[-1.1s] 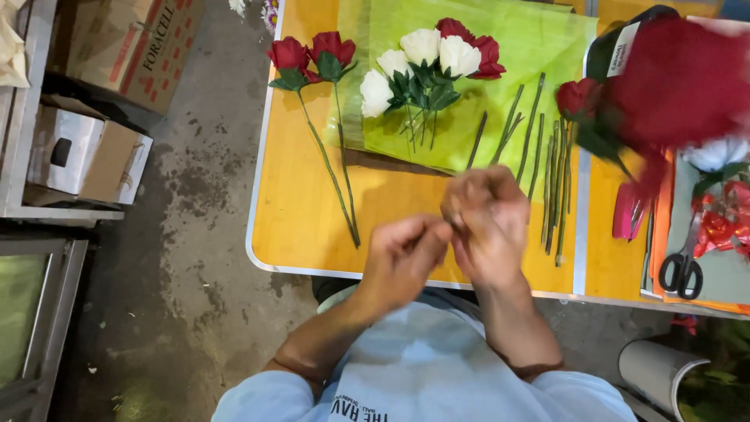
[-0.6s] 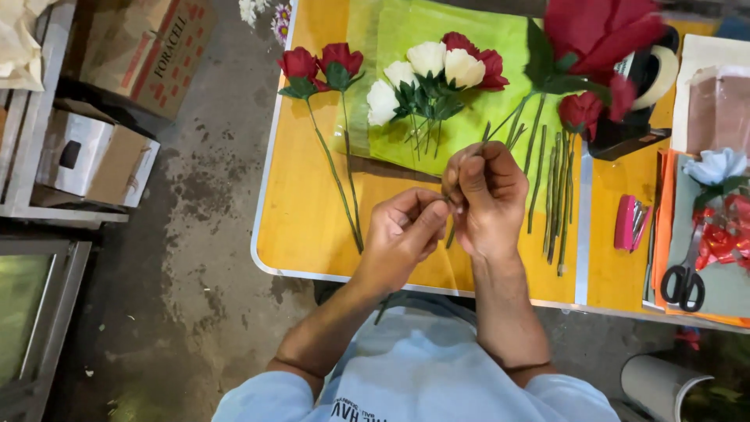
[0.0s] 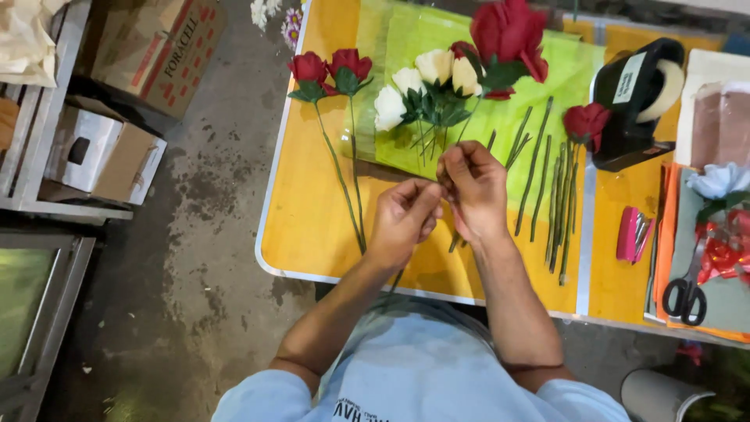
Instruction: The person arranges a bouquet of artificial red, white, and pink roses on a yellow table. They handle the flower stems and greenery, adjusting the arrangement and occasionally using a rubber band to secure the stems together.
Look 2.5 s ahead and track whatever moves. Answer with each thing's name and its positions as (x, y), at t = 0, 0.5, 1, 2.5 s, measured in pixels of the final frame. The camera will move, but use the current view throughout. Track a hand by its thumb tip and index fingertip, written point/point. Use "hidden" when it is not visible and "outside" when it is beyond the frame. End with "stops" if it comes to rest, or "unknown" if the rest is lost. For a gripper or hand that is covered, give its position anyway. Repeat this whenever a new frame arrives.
long-stemmed red rose: (471, 115) (468, 135) (461, 144) (372, 141)
bunch of white and red short-stemmed roses: (443, 91) (443, 91) (443, 91) (472, 91)
left hand: (437, 187)/(442, 195) (434, 194)/(441, 203) (435, 194)/(440, 205) (374, 192)/(369, 179)
right hand: (453, 149)/(452, 160) (443, 166)/(443, 172) (446, 156)/(447, 163) (450, 134)/(450, 124)

